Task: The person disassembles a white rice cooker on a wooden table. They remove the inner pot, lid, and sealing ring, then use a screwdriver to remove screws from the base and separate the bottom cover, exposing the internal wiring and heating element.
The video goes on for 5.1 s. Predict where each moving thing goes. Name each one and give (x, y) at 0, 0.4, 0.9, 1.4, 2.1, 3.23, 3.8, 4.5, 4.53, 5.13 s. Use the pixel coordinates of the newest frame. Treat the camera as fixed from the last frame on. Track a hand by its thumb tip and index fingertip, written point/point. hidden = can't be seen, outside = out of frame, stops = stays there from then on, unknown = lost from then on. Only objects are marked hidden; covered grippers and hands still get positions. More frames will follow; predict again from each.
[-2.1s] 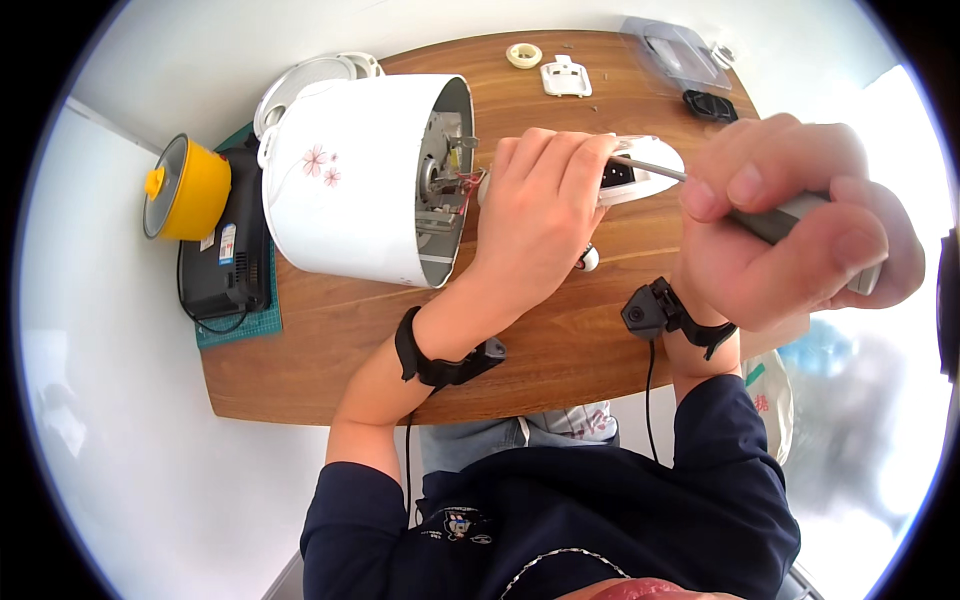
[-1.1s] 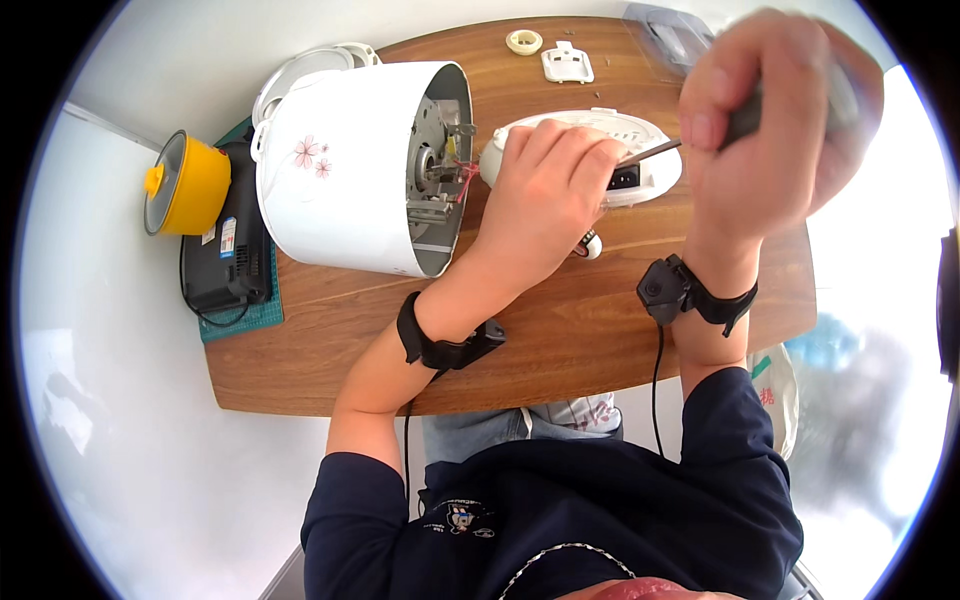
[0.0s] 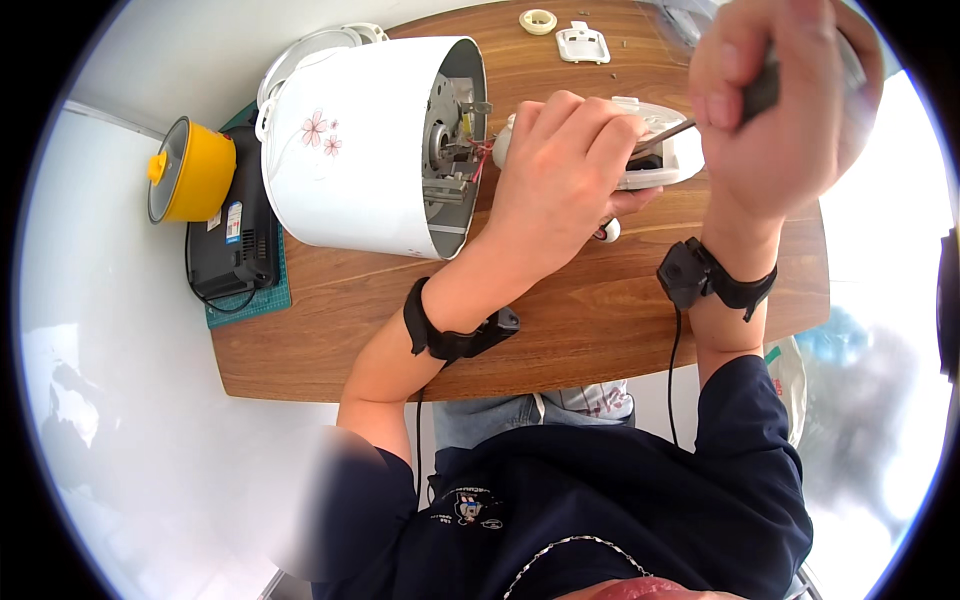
round white plastic bottom cover: (633, 135) (631, 126) (628, 45) (543, 28) outside hidden (216, 104) (216, 103) (219, 102) (237, 83)
grey-handled screwdriver: (735, 105) (884, 186) (810, 139) (752, 131) (764, 118) (702, 80) (651, 92) (597, 97) (594, 99) (584, 102)
small black power socket: (645, 162) (636, 133) (467, 41) (393, 60) (279, 113) (194, 133) (285, 110) (264, 94) (267, 95) (295, 106)
left hand: (640, 189)/(644, 134) (645, 163)/(627, 101) (454, 19)/(471, 12) (382, 24)/outside (394, 44)/(298, 32) (224, 113)/(206, 109) (303, 109)/(292, 99) (280, 100)/(260, 80) (280, 101)/(261, 78) (271, 111)/(273, 80)

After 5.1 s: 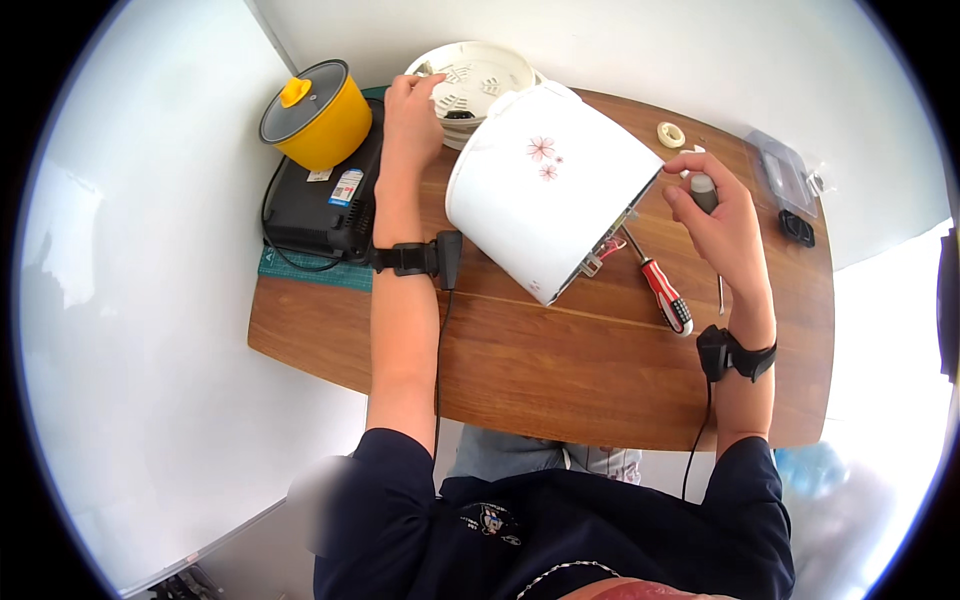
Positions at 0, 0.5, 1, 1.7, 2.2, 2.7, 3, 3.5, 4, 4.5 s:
white rice cooker body with flower print: (550, 189) (550, 189) (558, 189) (555, 186) (559, 155) (574, 126) (570, 114) (570, 123) (502, 135) (572, 202)
grey-handled screwdriver: (711, 228) (707, 217) (702, 221) (718, 221) (756, 218) (749, 209) (744, 207) (749, 220) (755, 237) (755, 237)
stars-and-stripes screwdriver: (657, 282) (657, 282) (657, 282) (657, 282) (657, 282) (657, 282) (657, 282) (657, 282) (655, 275) (694, 242)
left hand: (428, 105)/(444, 78) (458, 74)/(458, 52) (518, 94)/(506, 102) (510, 85)/(514, 97) (458, 61)/(482, 76) (431, 57)/(467, 55) (432, 57)/(462, 54) (445, 43)/(470, 37) (420, 146)/(451, 134) (498, 176)/(521, 167)
right hand: (668, 193)/(671, 177) (666, 187)/(674, 160) (659, 187)/(665, 166) (687, 179)/(682, 159) (743, 188)/(752, 174) (737, 210)/(747, 194) (738, 209)/(748, 192) (718, 149)/(703, 132) (646, 294)/(662, 265) (698, 227)/(678, 224)

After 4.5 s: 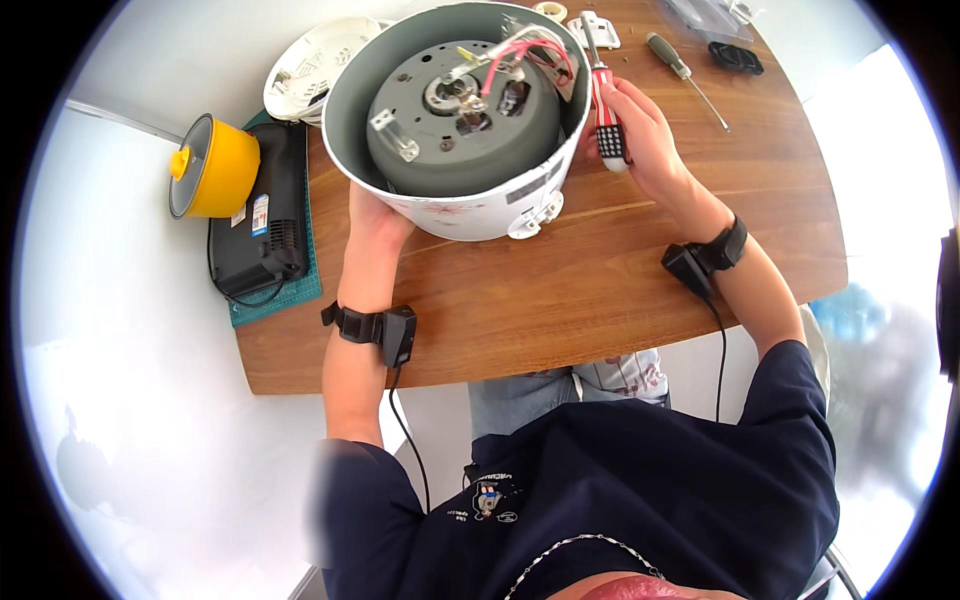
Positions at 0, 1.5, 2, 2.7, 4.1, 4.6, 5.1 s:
white rice cooker body with flower print: (458, 123) (506, 136) (497, 139) (483, 151) (503, 129) (499, 103) (493, 84)
stars-and-stripes screwdriver: (605, 102) (624, 166) (618, 160) (616, 103) (623, 110) (629, 98) (614, 104)
left hand: (373, 136)/(396, 116) (386, 137)/(401, 115) (392, 145)/(380, 123) (385, 154)/(394, 128) (347, 158)/(366, 127) (443, 153)/(365, 107) (396, 166)/(373, 97)
right hand: (604, 85)/(584, 93) (606, 96)/(589, 86) (605, 94)/(587, 89) (606, 103)/(596, 97) (611, 96)/(601, 91) (619, 98)/(615, 95) (604, 97)/(596, 97)

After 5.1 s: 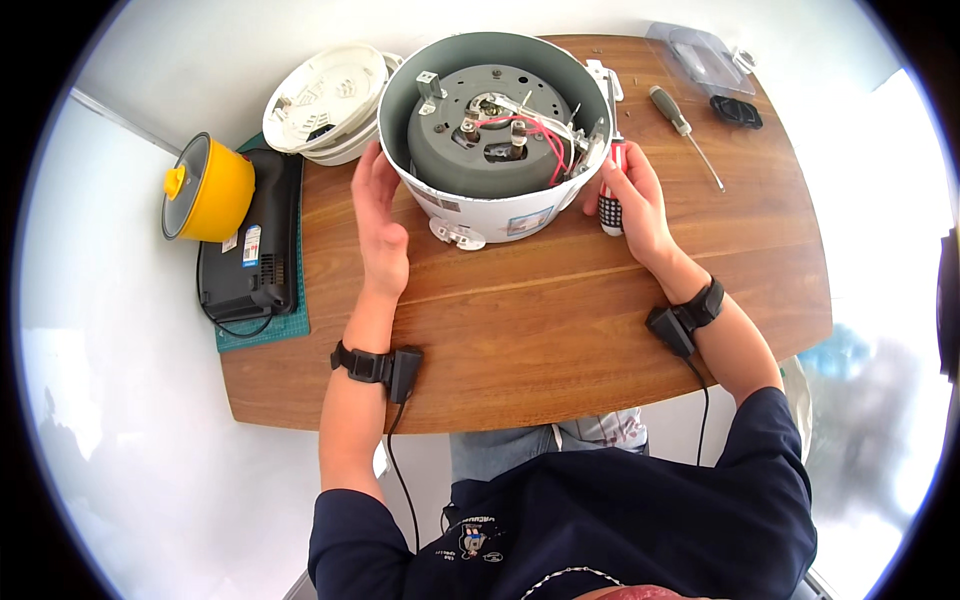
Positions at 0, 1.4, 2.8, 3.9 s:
white rice cooker body with flower print: (495, 135) (458, 160) (441, 173) (439, 225)
stars-and-stripes screwdriver: (614, 165) (599, 188) (451, 175) (283, 258)
left hand: (394, 225)/(374, 142) (335, 233)/(351, 144) (367, 225)/(336, 152) (373, 226)/(340, 145)
right hand: (605, 157)/(596, 155) (581, 189)/(583, 187) (447, 173)/outside (342, 306)/(246, 219)

